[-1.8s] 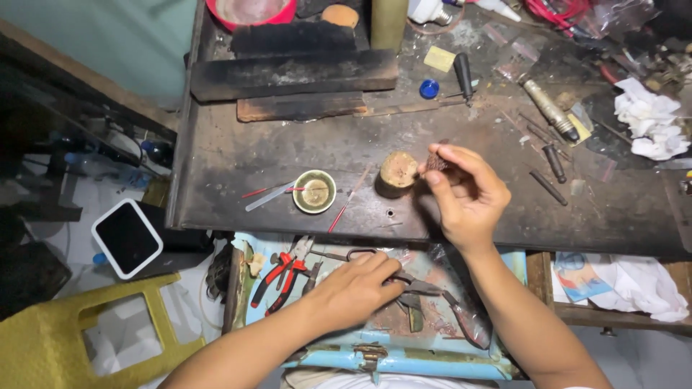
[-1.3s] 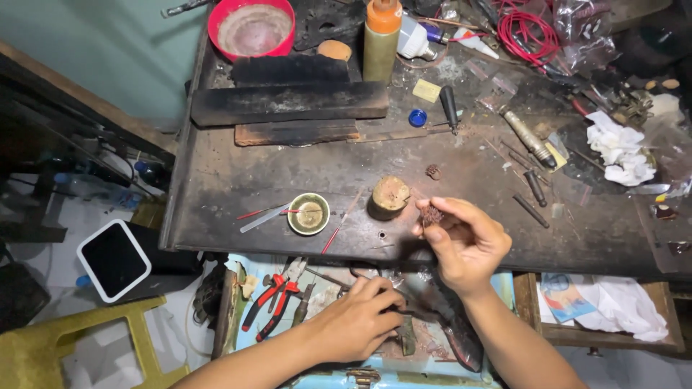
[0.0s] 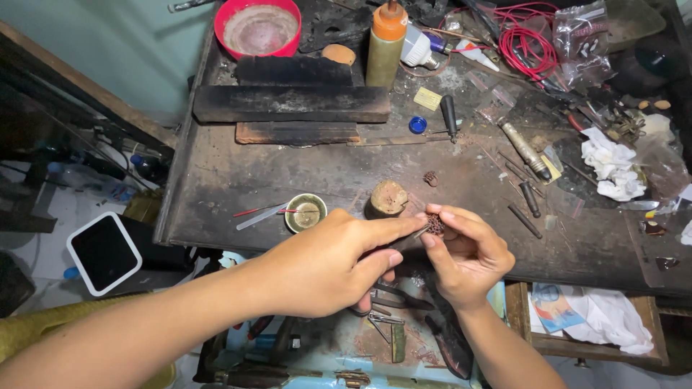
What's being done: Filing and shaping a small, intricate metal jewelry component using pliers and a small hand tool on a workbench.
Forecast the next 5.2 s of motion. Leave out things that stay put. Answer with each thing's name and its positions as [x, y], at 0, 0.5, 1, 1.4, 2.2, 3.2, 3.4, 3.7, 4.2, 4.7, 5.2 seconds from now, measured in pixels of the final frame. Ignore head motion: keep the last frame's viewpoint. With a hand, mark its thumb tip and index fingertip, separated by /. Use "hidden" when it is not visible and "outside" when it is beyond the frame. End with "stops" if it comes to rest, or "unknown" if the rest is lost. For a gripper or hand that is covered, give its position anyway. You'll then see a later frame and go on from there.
small copper filigree jewelry piece: [435, 225] [429, 226] [426, 227] [426, 225] [429, 223] [430, 221] [431, 221] [429, 220] stops
red-handled needle-nose pliers: [391, 247] [387, 244] [382, 243] [381, 245] [385, 242] [384, 242] [384, 241] [384, 241] [378, 238] stops
left hand: [389, 253]/[428, 222] [385, 247]/[425, 223] [384, 243]/[418, 224] [382, 252]/[425, 225] [385, 247]/[424, 221] [383, 246]/[426, 219] [383, 246]/[428, 218] [382, 245]/[423, 218] [379, 240]/[417, 217] [379, 239]/[418, 217] [378, 248]/[418, 220]

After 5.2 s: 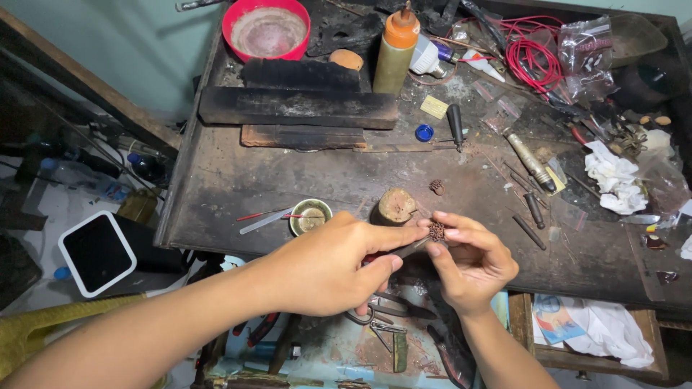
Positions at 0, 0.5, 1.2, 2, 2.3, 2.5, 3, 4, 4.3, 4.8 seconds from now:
red-handled needle-nose pliers: [390, 253] [391, 248] [385, 243] [389, 247] [389, 247] [387, 246] [382, 245] stops
left hand: [392, 259]/[431, 231] [394, 251]/[432, 230] [395, 247]/[428, 228] [395, 251]/[431, 229] [393, 249]/[435, 230] [392, 251]/[429, 226] [387, 248]/[422, 227] [382, 248]/[418, 228] [381, 248]/[418, 225] [384, 250]/[424, 223]
right hand: [433, 243]/[449, 236] [430, 241]/[446, 232] [425, 239]/[440, 230] [430, 241]/[447, 233] [428, 242]/[445, 238] [425, 241]/[443, 237] [420, 240]/[438, 237] [417, 240]/[433, 239] [422, 240]/[432, 236] [423, 241]/[440, 235]

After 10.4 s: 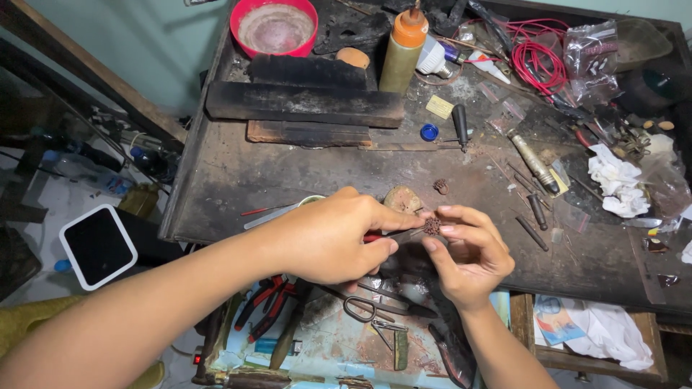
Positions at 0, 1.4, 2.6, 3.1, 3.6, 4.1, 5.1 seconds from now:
right hand: [430, 238]/[444, 231] [424, 237]/[440, 240] [419, 238]/[432, 242] [423, 235]/[439, 236] [422, 235]/[443, 234] [423, 238]/[441, 238] [421, 240]/[438, 243]

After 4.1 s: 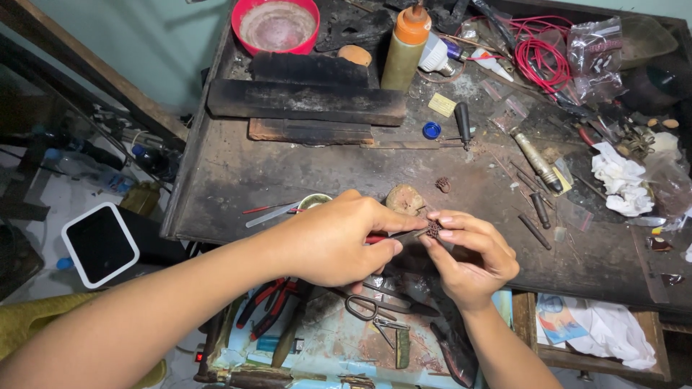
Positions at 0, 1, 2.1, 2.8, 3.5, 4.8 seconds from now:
red-handled needle-nose pliers: [388, 238] [387, 237] [388, 239] [397, 255] [398, 255] [398, 272]
left hand: [395, 242]/[429, 223] [393, 241]/[424, 226] [392, 244]/[428, 222] [407, 262]/[435, 228] [409, 260]/[435, 227] [411, 279]/[430, 236]
right hand: [425, 236]/[443, 237] [423, 238]/[440, 241] [428, 237]/[451, 233] [437, 235]/[455, 232] [436, 232]/[454, 237] [452, 243]/[447, 226]

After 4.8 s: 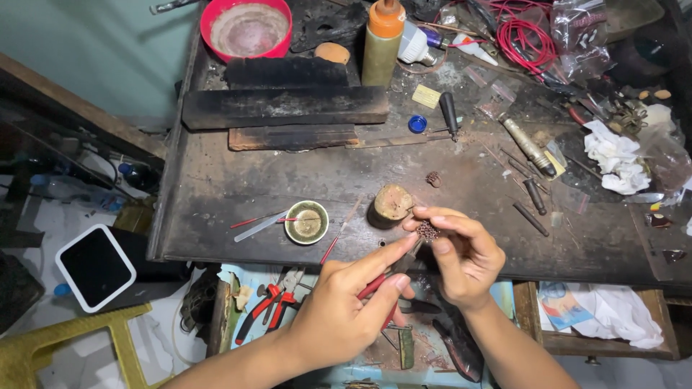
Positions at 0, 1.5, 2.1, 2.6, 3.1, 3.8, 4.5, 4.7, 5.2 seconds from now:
right hand: [441, 241]/[435, 223] [434, 244]/[445, 235] [435, 243]/[446, 229] [435, 245]/[448, 232] [438, 246]/[451, 235] [440, 250]/[445, 234] [436, 248]/[440, 231] stops

